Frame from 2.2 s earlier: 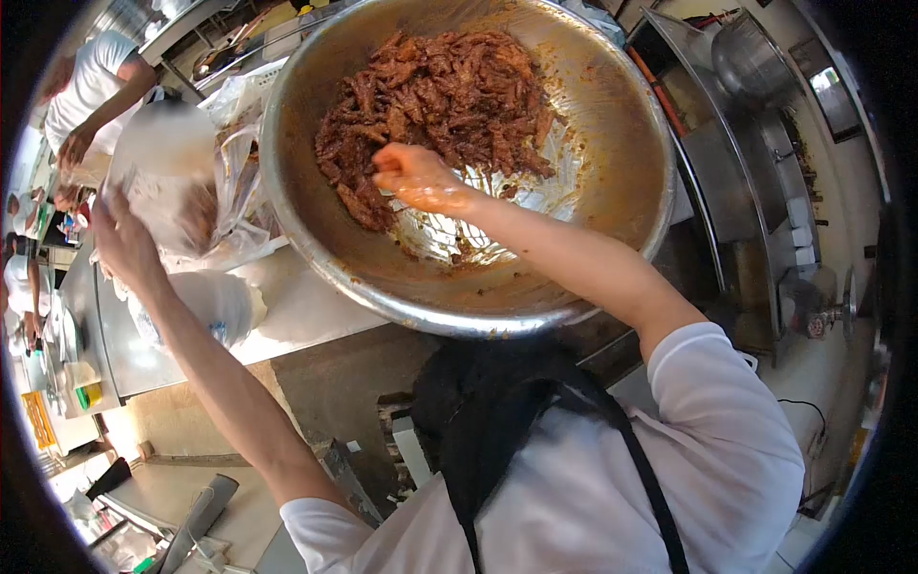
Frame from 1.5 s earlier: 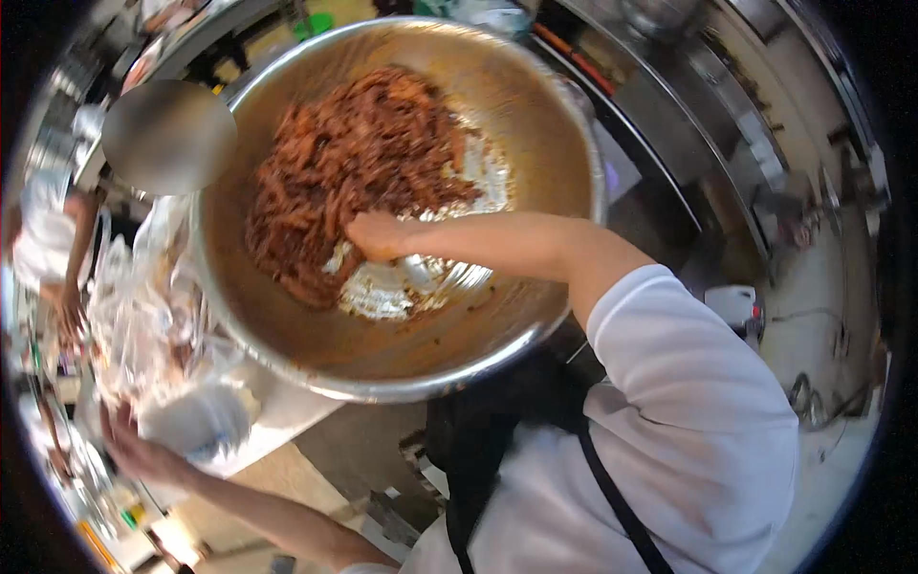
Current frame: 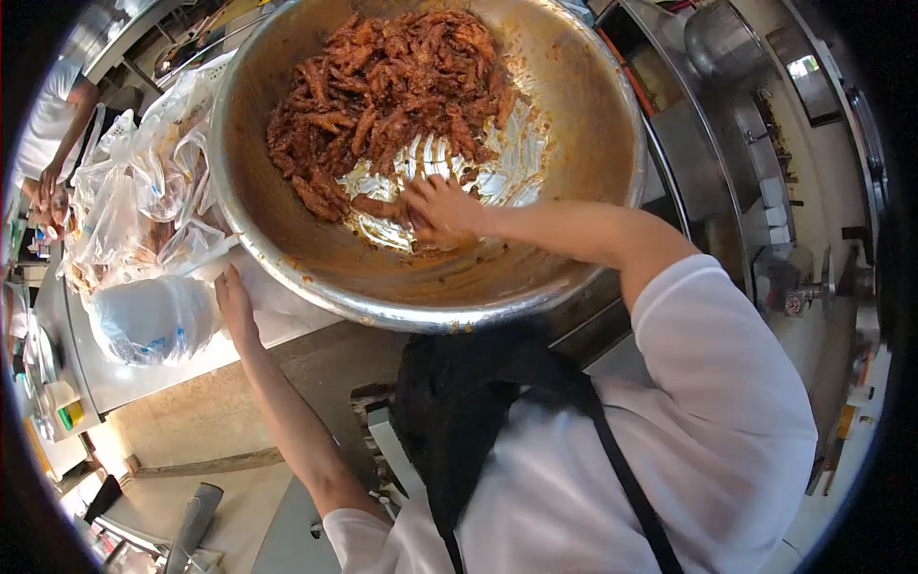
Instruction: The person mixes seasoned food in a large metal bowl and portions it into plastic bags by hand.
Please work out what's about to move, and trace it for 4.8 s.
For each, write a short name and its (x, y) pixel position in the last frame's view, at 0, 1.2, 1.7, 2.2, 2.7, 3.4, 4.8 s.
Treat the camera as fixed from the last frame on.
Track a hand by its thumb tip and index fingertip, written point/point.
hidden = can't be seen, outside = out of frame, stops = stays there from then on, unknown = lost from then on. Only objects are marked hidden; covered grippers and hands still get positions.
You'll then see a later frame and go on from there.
clear plastic bag: (265, 294) (263, 350) (267, 342) (267, 342) (248, 331) (168, 301) (176, 174)
handful of seasoned chicken feet: hidden (398, 232) (409, 242) (409, 242) (406, 278) (205, 325) hidden
left hand: (231, 268)/(229, 271) (233, 367)/(229, 369) (229, 361)/(228, 361) (228, 364)/(229, 359) (218, 360)/(218, 353) (95, 288)/(105, 284) (107, 313)/(92, 307)
right hand: (415, 231)/(412, 195) (416, 241)/(421, 201) (421, 225)/(424, 217) (449, 187)/(446, 165) (360, 272)/(366, 274) (262, 212)/(260, 208) (419, 178)/(412, 166)

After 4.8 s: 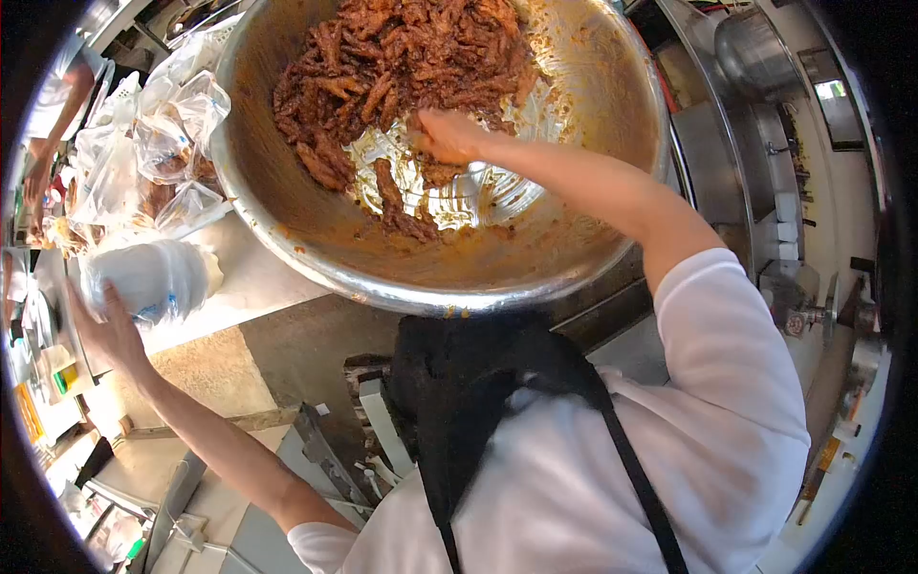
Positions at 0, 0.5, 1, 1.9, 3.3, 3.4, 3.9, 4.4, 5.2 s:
clear plastic bag: hidden (65, 331) (253, 355) (287, 278) (219, 325) (208, 317) (104, 177) (136, 164) (138, 163)
handful of seasoned chicken feet: (404, 212) (405, 214) (435, 216) (393, 252) (231, 313) (216, 311) (134, 205) hidden hidden
right hand: (429, 150)/(423, 138) (380, 180)/(384, 149) (405, 197)/(381, 187) (355, 238)/(356, 247) (187, 305)/(203, 322) (190, 301)/(195, 316) (323, 135)/(316, 124) (408, 119)/(385, 109) (456, 138)/(454, 131)

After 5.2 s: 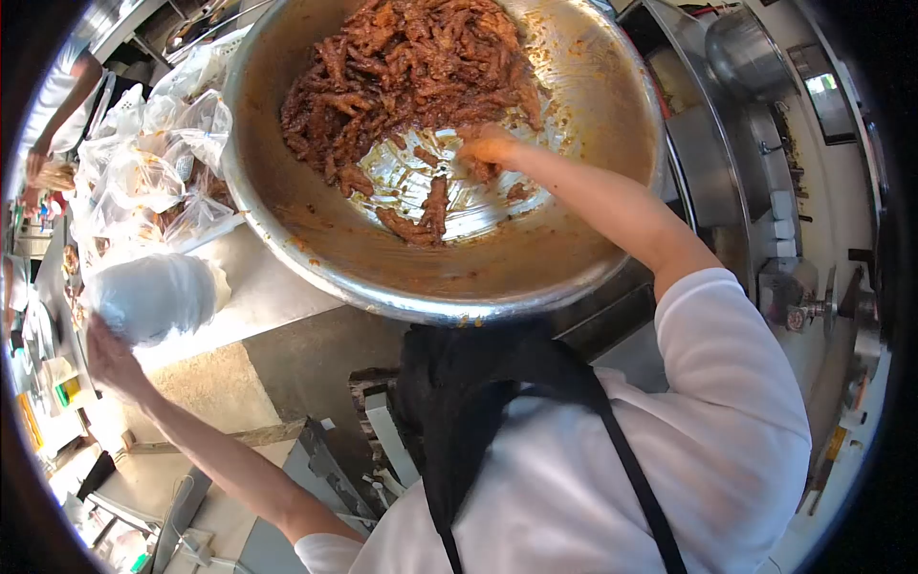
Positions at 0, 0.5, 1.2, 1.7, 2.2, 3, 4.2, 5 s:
clear plastic bag: hidden (158, 448) (283, 279) (273, 325) (241, 316) (107, 123) (147, 161) hidden
clear plastic bag: hidden hidden hidden hidden hidden hidden (73, 387) (290, 317)
handful of seasoned chicken feet: (420, 221) (394, 246) (418, 148) (524, 208) (309, 264) (134, 143) hidden hidden
handful of seasoned chicken feet: hidden hidden hidden hidden hidden hidden (409, 199) (475, 260)
left hand: (94, 320)/(93, 312) (77, 478)/(75, 470) (302, 288)/(269, 274) (243, 343)/(241, 344) (208, 345)/(202, 334) (80, 132)/(73, 121) unknown
right hand: (461, 152)/(458, 145) (374, 246)/(381, 225) (393, 135)/(391, 118) (508, 209)/(518, 181) (237, 251)/(240, 270) (384, 171)/(388, 168) (373, 145)/(364, 135) (456, 283)/(460, 277)

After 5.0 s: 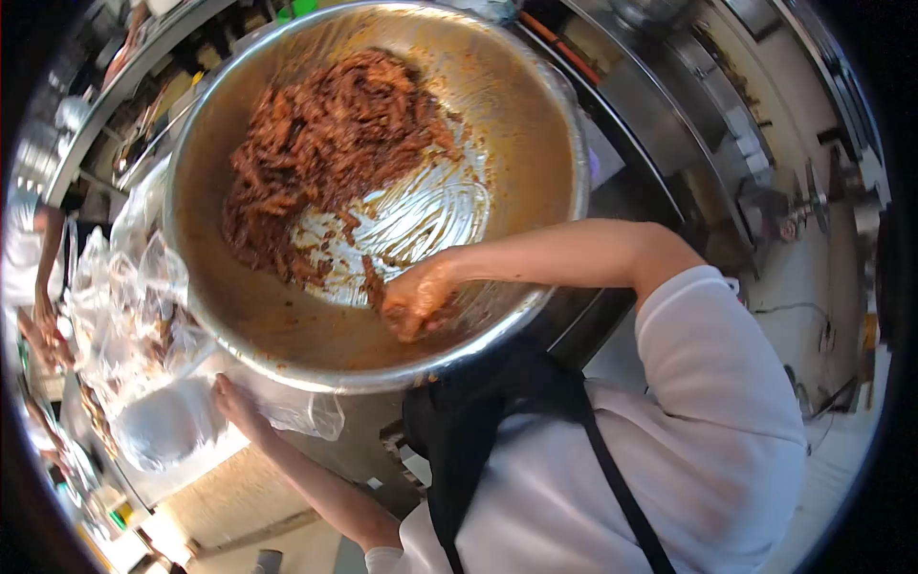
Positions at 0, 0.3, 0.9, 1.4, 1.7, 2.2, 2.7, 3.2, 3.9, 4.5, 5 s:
clear plastic bag: (291, 406) (292, 405) (307, 416) (313, 410) (297, 396) (298, 414) (273, 426) (272, 413) (209, 415) (124, 305) (114, 309)
handful of seasoned chicken feet: (423, 316) (533, 91) hidden hidden hidden hidden hidden hidden hidden hidden hidden
handful of seasoned chicken feet: hidden hidden hidden (459, 150) (424, 249) (352, 336) (311, 247) (427, 310) (231, 427) hidden hidden
left hand: (217, 378)/(221, 377) (219, 361)/(211, 368) (233, 398)/(223, 404) (267, 462)/(267, 457) (306, 403)/(267, 410) (274, 432)/(278, 429) (255, 449)/(259, 433) (248, 437)/(266, 439) (176, 453)/(172, 434) (145, 279)/(122, 272) (101, 405)/(90, 396)
right hand: (410, 343)/(415, 335) (513, 67)/(504, 68) (428, 79)/(435, 70) (451, 131)/(463, 114) (389, 215)/(388, 189) (314, 338)/(328, 335) (308, 251)/(295, 234) (396, 324)/(400, 314) (195, 410)/(200, 413) (304, 243)/(296, 230) (338, 272)/(318, 277)

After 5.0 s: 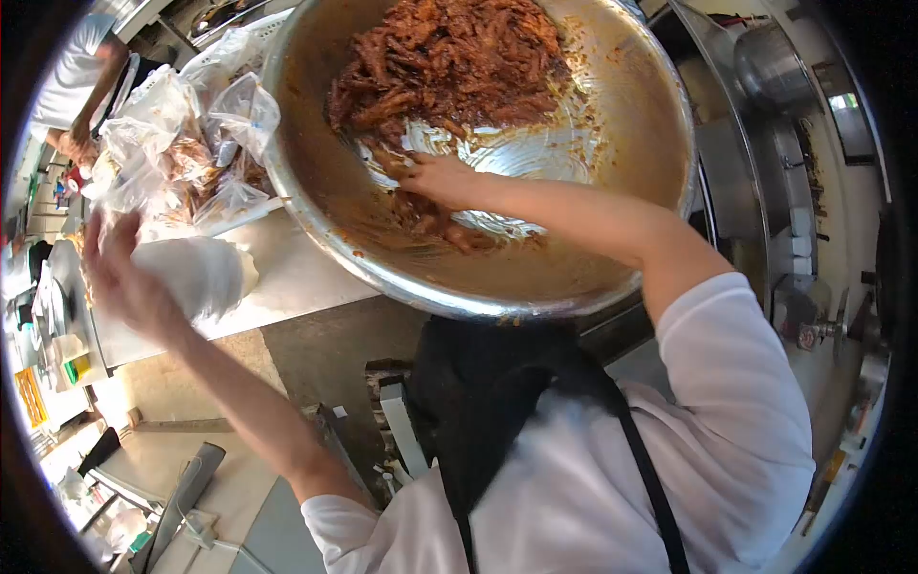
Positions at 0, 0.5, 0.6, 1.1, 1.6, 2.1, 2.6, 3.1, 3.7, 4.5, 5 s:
clear plastic bag: hidden (106, 303) (98, 321) (299, 309) (321, 263) (278, 325) (285, 312) (178, 225) (181, 123) (178, 132) hidden
clear plastic bag: hidden hidden hidden hidden hidden hidden hidden hidden hidden (92, 361) (308, 273)
handful of seasoned chicken feet: (435, 222) (435, 222) (435, 222) (500, 222) (505, 272) (598, 226) (285, 379) (220, 278) hidden hidden hidden
left hand: (109, 229)/(98, 215) (53, 346)/(49, 324) (45, 366)/(36, 363) (213, 249)/(230, 251) (345, 282)/(314, 268) (239, 345)/(234, 334) (235, 331)/(227, 318) (100, 199)/(108, 189) (201, 119)/(188, 101) (53, 409)/(47, 421) (264, 231)/(254, 229)
right hand: (428, 187)/(406, 183) (530, 178)/(532, 162) (530, 186)/(521, 157) (474, 207)/(450, 196) (443, 258)/(455, 253) (561, 214)/(560, 195) (255, 308)/(289, 321) (321, 85)/(314, 89) (400, 130)/(381, 113) (437, 96)/(442, 100) (463, 151)/(463, 132)

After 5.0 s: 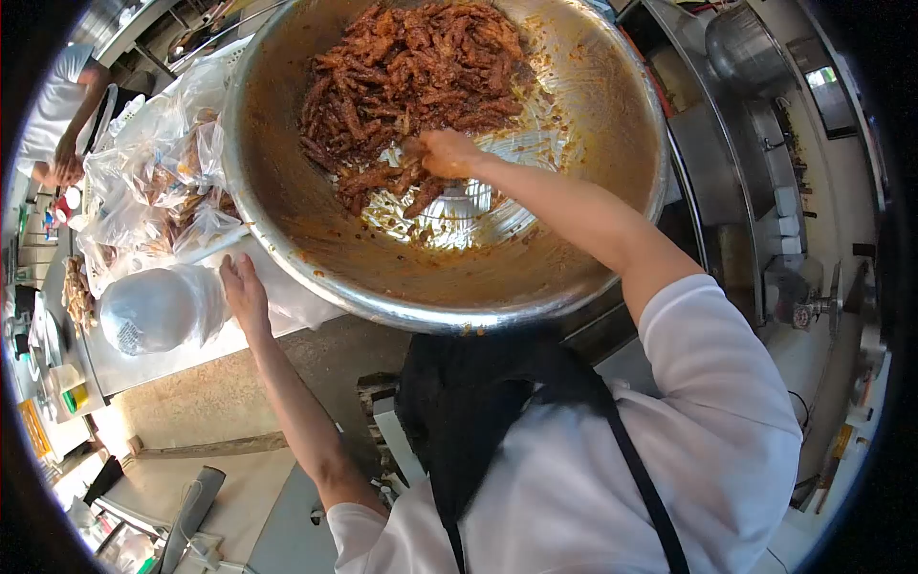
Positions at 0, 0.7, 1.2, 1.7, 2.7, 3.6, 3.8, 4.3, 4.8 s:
clear plastic bag: (287, 294) (284, 301) (260, 335) (256, 294) (129, 205) (177, 142) stops
clear plastic bag: hidden hidden hidden hidden (284, 333) (281, 292) (288, 297) (285, 322) (230, 268)
handful of seasoned chicken feet: (397, 179) (390, 202) (536, 214) (275, 324) hidden hidden hidden hidden hidden
handful of seasoned chicken feet: hidden hidden hidden hidden hidden hidden hidden (475, 213) (478, 238)
left hand: (238, 257)/(230, 255) (254, 325)/(246, 319) (228, 372)/(223, 367) (215, 358)/(202, 348) (279, 348)/(267, 333) (309, 296)/(284, 289) (291, 294)/(280, 295) (256, 329)/(240, 328) (212, 293)/(211, 292)
right hand: (427, 163)/(426, 144) (386, 202)/(369, 185) (529, 204)/(534, 192) (235, 321)/(261, 339) (26, 193)/(28, 191) (442, 178)/(429, 167) (425, 139)/(420, 133) (469, 222)/(472, 218) (460, 253)/(468, 256)

